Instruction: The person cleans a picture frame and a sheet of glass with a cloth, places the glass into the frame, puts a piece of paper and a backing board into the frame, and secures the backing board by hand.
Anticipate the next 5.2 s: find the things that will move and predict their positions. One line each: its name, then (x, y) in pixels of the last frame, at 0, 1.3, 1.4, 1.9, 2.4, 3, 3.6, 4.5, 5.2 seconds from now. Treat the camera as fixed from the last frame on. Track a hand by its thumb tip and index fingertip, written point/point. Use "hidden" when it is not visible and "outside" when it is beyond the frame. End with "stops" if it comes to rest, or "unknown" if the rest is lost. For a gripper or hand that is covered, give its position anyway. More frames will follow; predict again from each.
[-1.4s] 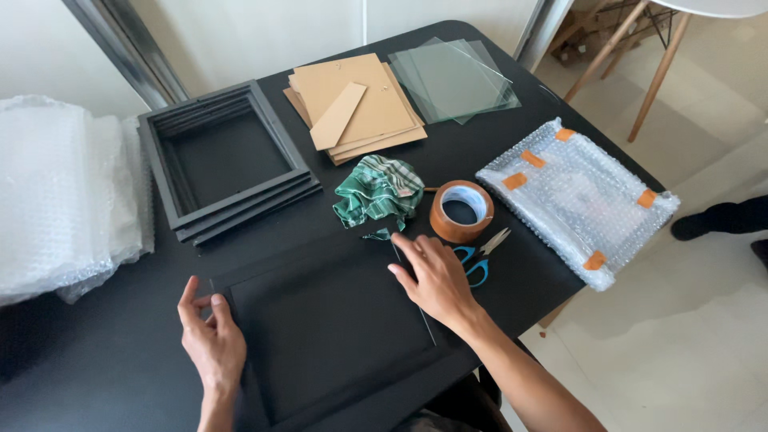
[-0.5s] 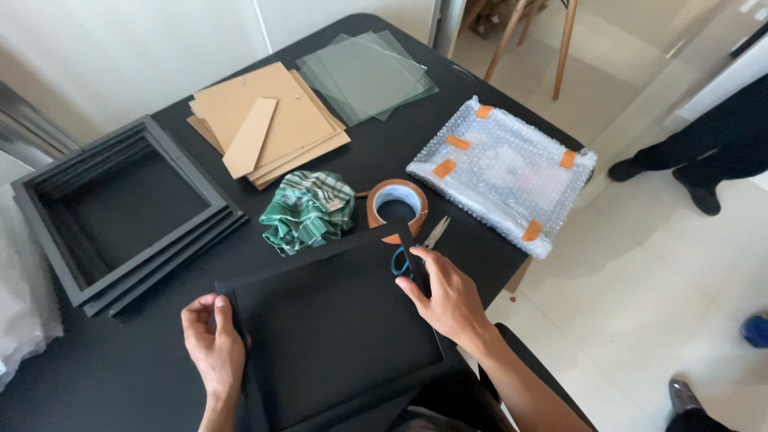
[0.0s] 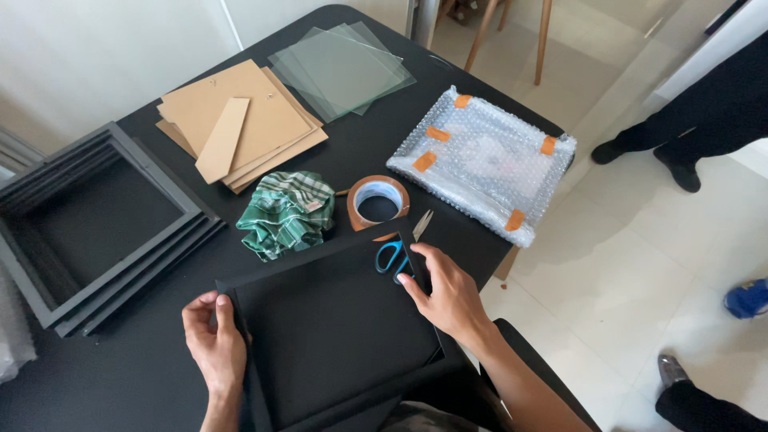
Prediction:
black picture frame: (340, 332) (327, 337) (324, 338) (312, 351) (273, 385) (239, 388) (231, 372) (196, 378) (210, 405)
left hand: (219, 297)/(216, 297) (199, 315)/(197, 310) (196, 317)/(193, 314) (174, 344)/(174, 340) (112, 411)/(121, 398) outside/(69, 422) (56, 427)/(53, 405) outside outside
right hand: (402, 277)/(413, 254) (392, 277)/(400, 257) (388, 277)/(396, 254) (371, 283)/(376, 260) (323, 294)/(323, 268) (305, 284)/(307, 268) (306, 270)/(311, 266) (335, 273)/(330, 250) (330, 397)/(323, 392)

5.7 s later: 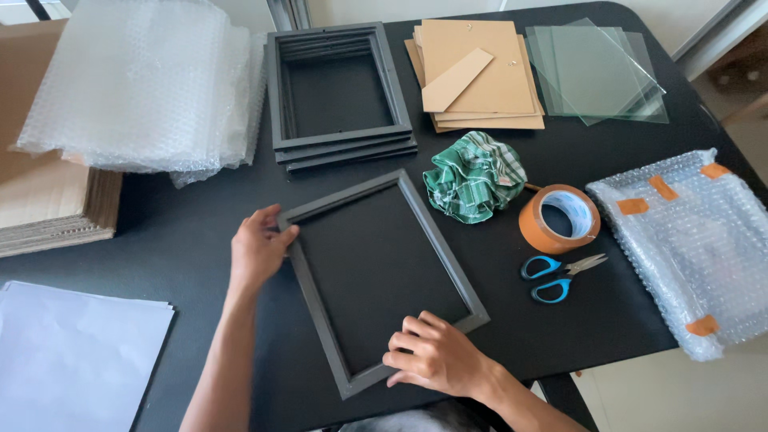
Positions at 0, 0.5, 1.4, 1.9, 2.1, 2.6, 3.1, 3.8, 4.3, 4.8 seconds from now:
black picture frame: (378, 276) (391, 276) (399, 271) stops
clear glass sheet: (599, 71) (599, 71) (599, 71) (599, 71) (599, 71) (602, 73) (605, 87) (636, 120) (562, 168) (473, 202)
left hand: (293, 230)/(281, 211) (321, 219)/(308, 193) (570, 168)/(574, 160) (577, 137)/(591, 118) (576, 128)/(584, 120) (579, 131)/(585, 123) (603, 128)/(611, 119) (609, 121)/(604, 108) (511, 179)/(482, 148) (434, 203)/(427, 163)
right hand: (388, 379)/(391, 360) (399, 372)/(386, 360) (613, 141)/(618, 138) (610, 125)/(612, 108) (605, 127)/(611, 115) (638, 120)/(639, 148) (625, 115)/(616, 125) (667, 169)/(675, 158) (618, 252)/(618, 224) (546, 274)/(536, 233)

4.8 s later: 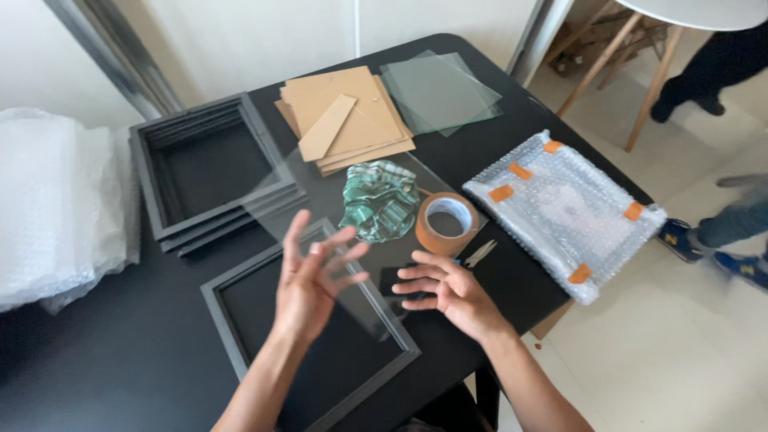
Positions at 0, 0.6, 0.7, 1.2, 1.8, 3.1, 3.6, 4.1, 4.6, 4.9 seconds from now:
clear glass sheet: (360, 234) (309, 246) (306, 245) (315, 253) (391, 255) (387, 265) (360, 254) (369, 257) (324, 248) (334, 251)
green plaid cloth: (379, 200) (379, 200) (379, 200) (417, 165) (386, 269) (401, 207) (388, 288) (352, 298) (424, 298) (456, 256)
left hand: (320, 248)/(306, 213) (250, 233)/(260, 200) (244, 230)/(257, 197) (247, 228)/(272, 201) (324, 227)/(356, 208) (313, 233)/(352, 219) (282, 228)/(326, 211) (291, 231)/(329, 217) (241, 229)/(286, 209) (279, 232)/(295, 210)
right hand: (437, 279)/(423, 244) (381, 213)/(383, 161) (373, 231)/(372, 166) (423, 183)/(426, 135) (384, 305)/(376, 251) (414, 227)/(392, 179) (389, 317)/(355, 279) (369, 321)/(315, 279) (429, 332)/(393, 306) (472, 237)/(465, 235)

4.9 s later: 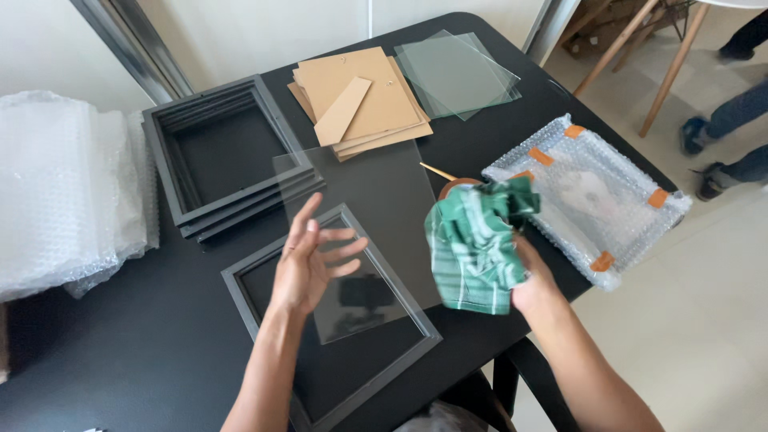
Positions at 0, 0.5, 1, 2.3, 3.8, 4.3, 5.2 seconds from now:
clear glass sheet: (358, 238) (401, 220) (396, 248) (412, 256) (408, 277) (415, 280) (400, 258)
green plaid cloth: (478, 244) (510, 250) (487, 326) (423, 268) (444, 217) (376, 247) (394, 323)
left hand: (304, 218)/(316, 196) (348, 221)/(349, 190) (262, 208)/(347, 212) (338, 225)/(356, 216) (342, 240)/(363, 229) (325, 243)/(365, 243) (296, 233)/(341, 224)
right hand: (497, 224)/(488, 223) (494, 245)/(497, 227) (478, 302)/(489, 274) (441, 291)/(437, 215) (426, 233)/(446, 177) (362, 276)/(351, 218) (409, 322)/(364, 322)

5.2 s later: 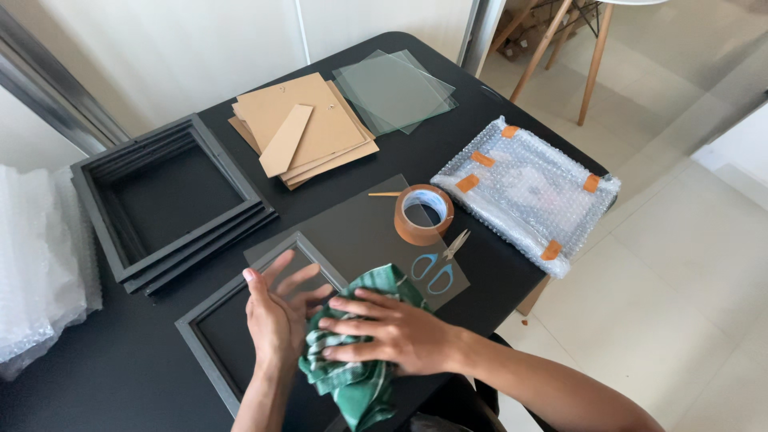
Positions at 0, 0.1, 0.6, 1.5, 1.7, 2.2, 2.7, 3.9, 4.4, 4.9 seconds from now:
clear glass sheet: (358, 278) (348, 279) (329, 295) (380, 313) (379, 308) (302, 287) (288, 302) (317, 344) (319, 340) (308, 349)
green plaid cloth: (360, 346) (376, 325) (434, 241) (388, 262) (375, 279) (456, 249) (421, 141) (384, 170) stops
left hand: (246, 271)/(294, 254) (236, 273)/(283, 256) (221, 276)/(253, 264) (285, 279)/(296, 269) (291, 277)/(303, 267) (215, 285)/(227, 273) (190, 305)/(205, 291) (182, 283)/(245, 278) (219, 388)/(214, 364) (254, 411)/(224, 388)
right hand: (374, 341)/(327, 351) (392, 319)/(343, 331) (430, 250)/(430, 209) (468, 252)/(478, 225) (462, 247)/(474, 220) (454, 173)/(473, 151) (414, 132)/(469, 131) (351, 264)/(355, 277) (371, 286)/(366, 294) (365, 301)/(361, 308)

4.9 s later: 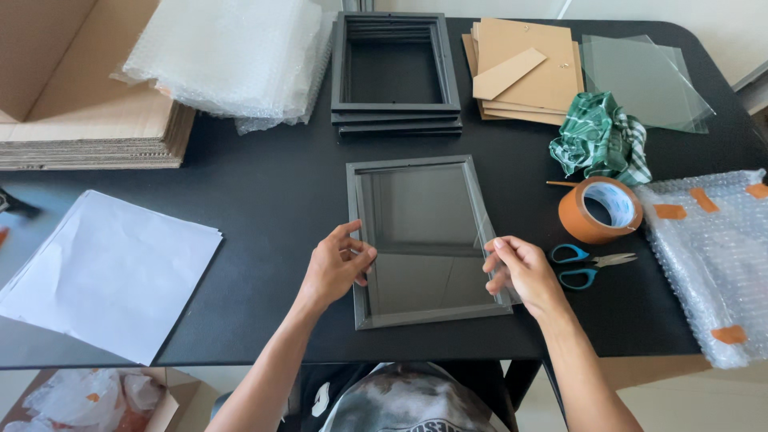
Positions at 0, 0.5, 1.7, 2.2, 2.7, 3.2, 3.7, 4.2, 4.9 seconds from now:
left hand: (373, 253)/(359, 225) (371, 245)/(358, 221) (366, 238)/(356, 218) (365, 243)/(355, 221) (368, 243)/(351, 219) (364, 242)/(354, 221) (366, 246)/(357, 222) stops
right hand: (496, 242)/(486, 247) (493, 238)/(481, 243) (482, 304)/(484, 242) (480, 307)/(483, 246) (477, 305)/(476, 251) (475, 306)/(484, 249) (478, 306)/(485, 251) stops

